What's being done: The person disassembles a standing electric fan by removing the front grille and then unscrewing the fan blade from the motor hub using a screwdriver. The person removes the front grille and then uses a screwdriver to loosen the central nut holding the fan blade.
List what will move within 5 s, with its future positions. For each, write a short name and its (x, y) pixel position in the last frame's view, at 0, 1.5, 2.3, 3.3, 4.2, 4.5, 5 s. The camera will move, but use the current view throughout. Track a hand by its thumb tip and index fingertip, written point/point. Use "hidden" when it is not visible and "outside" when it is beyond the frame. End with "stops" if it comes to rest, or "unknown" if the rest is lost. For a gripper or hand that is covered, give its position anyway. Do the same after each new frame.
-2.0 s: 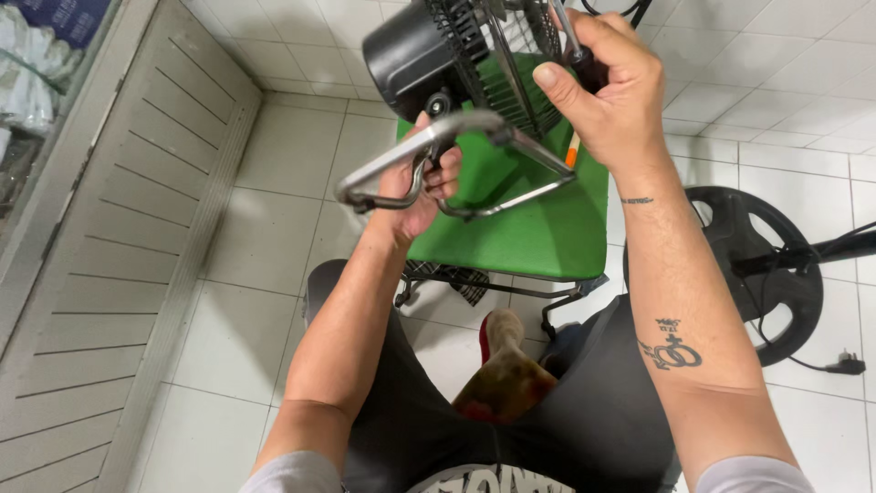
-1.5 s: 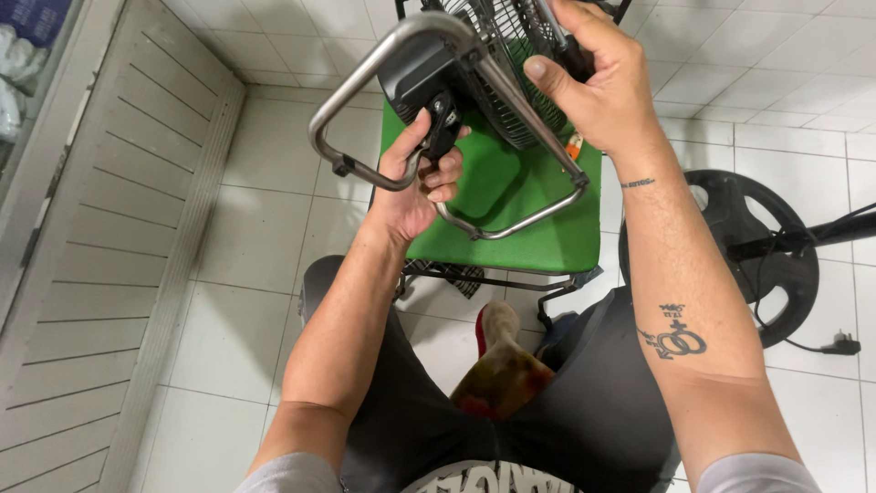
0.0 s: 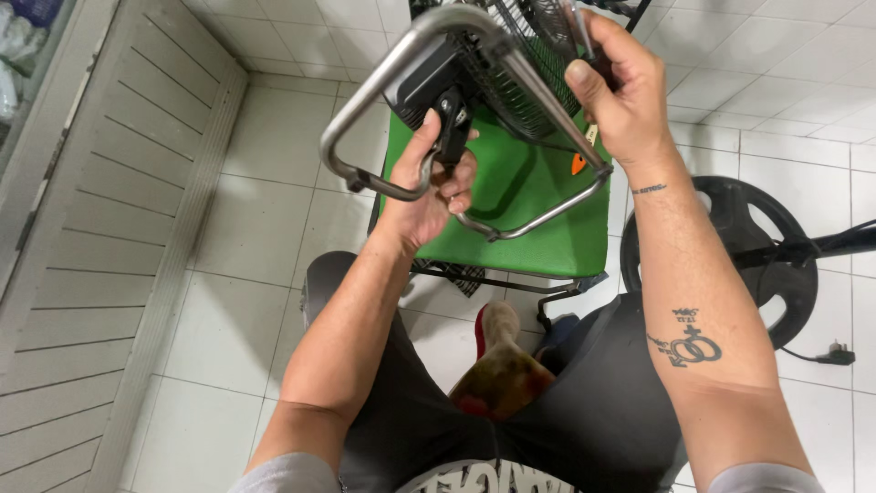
black electric fan with chrome stand: (472, 89) (512, 103) (509, 102) (484, 96) (482, 88) (474, 81) (473, 62)
round black wire front grille: (568, 55) (676, 54) (670, 54) (620, 54) (610, 52) (583, 55) (572, 18)
black-handled screwdriver: (591, 52) hidden hidden hidden hidden (604, 114) (639, 46)
left hand: (423, 114)/(470, 136) (470, 175)/(488, 163) (465, 176)/(484, 166) (450, 163)/(470, 156) (444, 155)/(470, 154) (434, 145)/(473, 151) (460, 124)/(443, 91)
right hand: (571, 68)/(570, 18) (655, 82)/(621, 73) (628, 85)/(610, 77) (599, 69)/(588, 68) (634, 69)/(603, 37) (621, 68)/(579, 43) (631, 50)/(627, 37)

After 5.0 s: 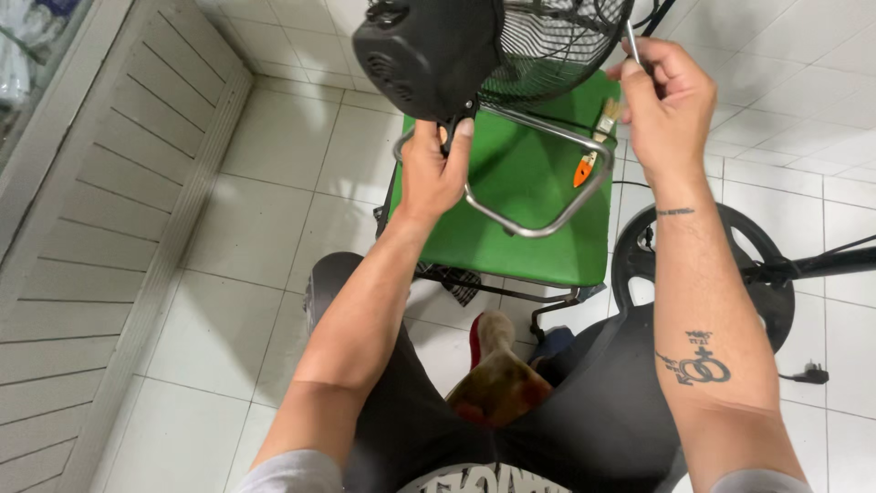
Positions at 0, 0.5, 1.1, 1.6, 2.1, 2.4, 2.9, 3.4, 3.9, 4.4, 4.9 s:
black electric fan with chrome stand: (479, 66) (502, 65) (488, 58) (488, 60) (497, 58) (500, 61) (493, 52) (479, 67) (491, 68) (498, 60) (497, 57)
round black wire front grille: (575, 27) (570, 34) (552, 34) (557, 36) (565, 29) (549, 18) (513, 7) (493, 31) (501, 35) stops
black-handled screwdriver: (637, 58) (619, 142) (523, 145) (524, 147) (525, 125) hidden hidden hidden hidden hidden hidden
left hand: (465, 124)/(449, 92) (485, 143)/(466, 122) (478, 140)/(461, 129) (479, 141)/(462, 131) (482, 144)/(467, 129) (479, 159)/(469, 143) (475, 162)/(464, 144) (469, 159)/(460, 138) (483, 159)/(472, 143) (486, 175)/(474, 125) (493, 173)/(473, 120)
right hand: (629, 61)/(625, 49) (612, 159)/(611, 132) (522, 158)/(515, 137) (519, 160)/(513, 141) (525, 151)/(513, 130) (515, 156)/(508, 141) (510, 157)/(496, 145) (523, 158)/(499, 147) (519, 151)/(508, 143) (548, 141)/(538, 139) (548, 147)/(533, 140)

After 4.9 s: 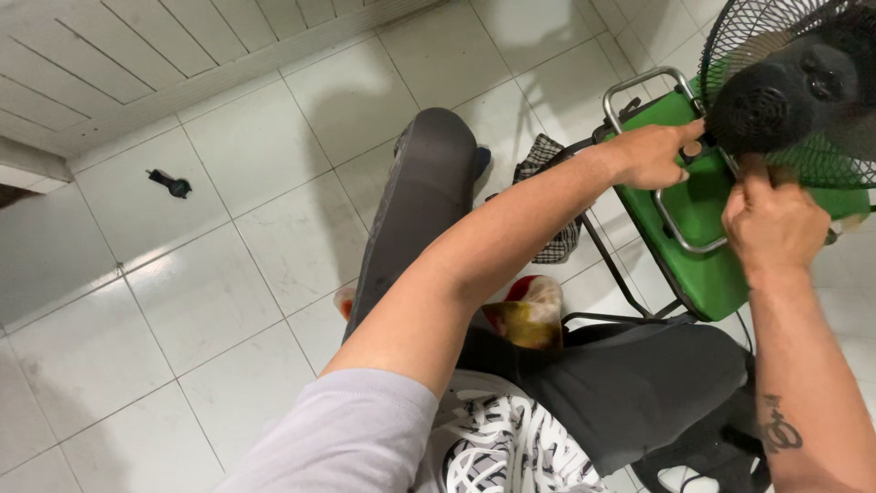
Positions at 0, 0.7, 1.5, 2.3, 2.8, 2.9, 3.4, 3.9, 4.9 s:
black electric fan with chrome stand: (808, 79) (840, 80) outside outside outside outside outside outside outside
round black wire front grille: (846, 58) outside outside outside outside outside (865, 138) outside outside
black-handled screwdriver: hidden (756, 181) outside outside outside outside outside outside outside
left hand: (680, 176)/(710, 117) (706, 160)/(731, 67) (840, 192)/outside outside outside outside outside (836, 10)/(801, 22) (813, 19)/(792, 16)
right hand: (755, 194)/(748, 178) (749, 188)/(759, 175) outside outside outside outside outside outside outside

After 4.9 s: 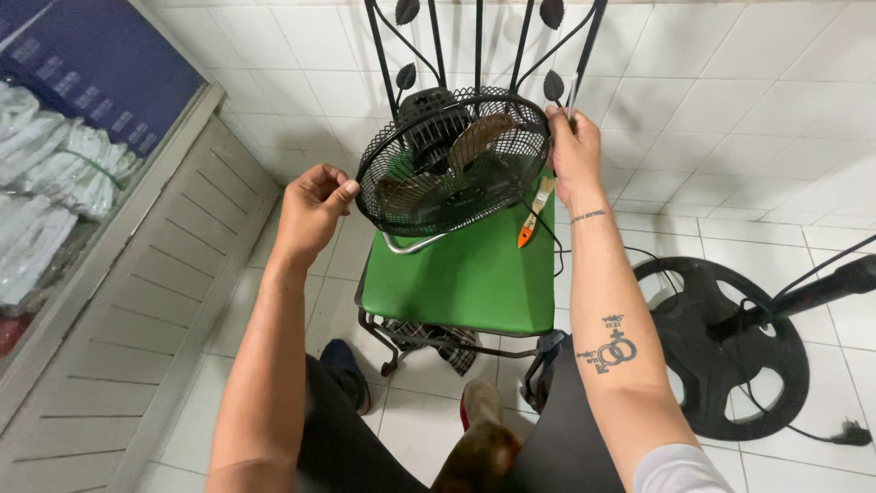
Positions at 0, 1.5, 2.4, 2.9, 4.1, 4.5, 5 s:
black electric fan with chrome stand: (441, 148) (421, 159) (458, 204) (452, 189) (435, 147) (428, 144) (442, 154)
round black wire front grille: (463, 185) (417, 142) (458, 183) (451, 162) (442, 124) (432, 122) (446, 128)
black-handled screwdriver: (568, 116) (561, 112) (572, 175) (534, 240) (542, 225) (520, 242) (541, 244)
left hand: (358, 183)/(349, 189) (316, 109)/(310, 124) (401, 203)/(367, 195) (398, 201)/(431, 207) (373, 203)/(379, 176) (369, 199)/(380, 174) (390, 199)/(393, 180)
right hand: (552, 106)/(545, 119) (528, 109)/(532, 112) (551, 169)/(559, 176) (514, 251)/(537, 232) (506, 228)/(534, 210) (491, 233)/(510, 219) (521, 232)/(529, 223)

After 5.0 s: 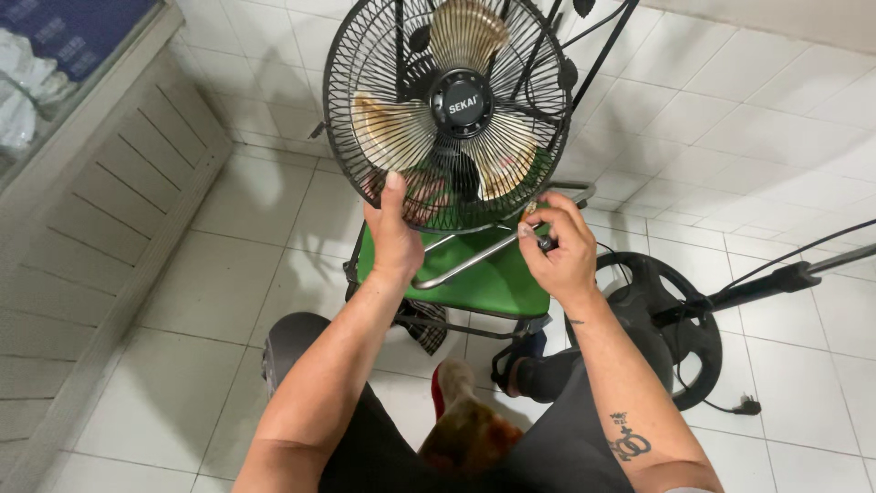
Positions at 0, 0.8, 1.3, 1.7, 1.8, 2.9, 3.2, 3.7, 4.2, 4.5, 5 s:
black electric fan with chrome stand: (452, 134) (475, 109) (469, 115) (470, 122) (467, 122) (464, 126) (467, 129) (465, 140) (462, 133) (465, 128) (450, 99)
round black wire front grille: (460, 105) (492, 155) (486, 165) (491, 168) (488, 167) (485, 174) (486, 176) (488, 189) (484, 183) (484, 178) (468, 140)
black-handled screwdriver: (545, 241) (567, 159) (576, 159) (588, 166) (588, 165) (605, 124) (613, 130) (611, 140) (606, 137) (612, 132) (596, 99)
left hand: (392, 179)/(389, 155) (436, 213)/(411, 142) (434, 194)/(356, 127) (445, 197)/(358, 133) (444, 196)/(357, 134) (370, 170)/(368, 136) (372, 173)/(372, 141) (368, 177)/(374, 149) (376, 188)/(361, 164) (397, 191)/(355, 149) (371, 114)/(324, 86)
right hand: (525, 227)/(535, 219) (538, 158)/(554, 132) (546, 152)/(578, 109) (555, 154)/(589, 115) (557, 155)/(590, 117) (589, 112)/(574, 125) (597, 110)/(582, 128) (596, 123)/(584, 147) (594, 128)/(589, 149) (599, 124)/(593, 141) (588, 87)/(584, 110)

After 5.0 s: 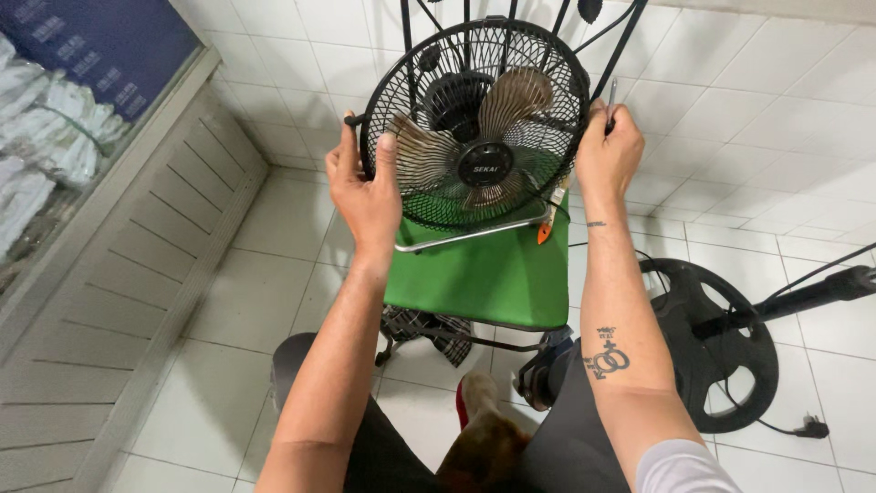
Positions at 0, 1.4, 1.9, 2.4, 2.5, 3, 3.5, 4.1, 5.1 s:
black electric fan with chrome stand: (465, 120) (468, 160) (466, 142) (465, 145) (467, 145) (464, 157) (464, 153) (469, 165) (479, 157)
round black wire front grille: (483, 157) (479, 210) (477, 182) (487, 192) (487, 192) (477, 203) (473, 202) (471, 214) (458, 221)
black-handled screwdriver: (610, 112) (597, 189) (590, 158) (604, 150) (610, 155) (612, 156) (614, 159) (613, 183) (589, 216)
left hand: (391, 139)/(349, 115) (406, 235)/(388, 198) (445, 250)/(417, 211) (443, 251)/(421, 220) (445, 254)/(421, 221) (440, 258)/(423, 224) (401, 235)/(388, 206) (395, 215)/(339, 175) (314, 198)/(325, 189)
right hand: (601, 101)/(599, 124) (581, 196)/(590, 172) (568, 147)/(584, 156) (597, 137)/(582, 157) (594, 138)/(582, 156) (597, 141)/(590, 159) (602, 139)/(594, 156) (604, 165)/(595, 181) (583, 189)/(576, 182)

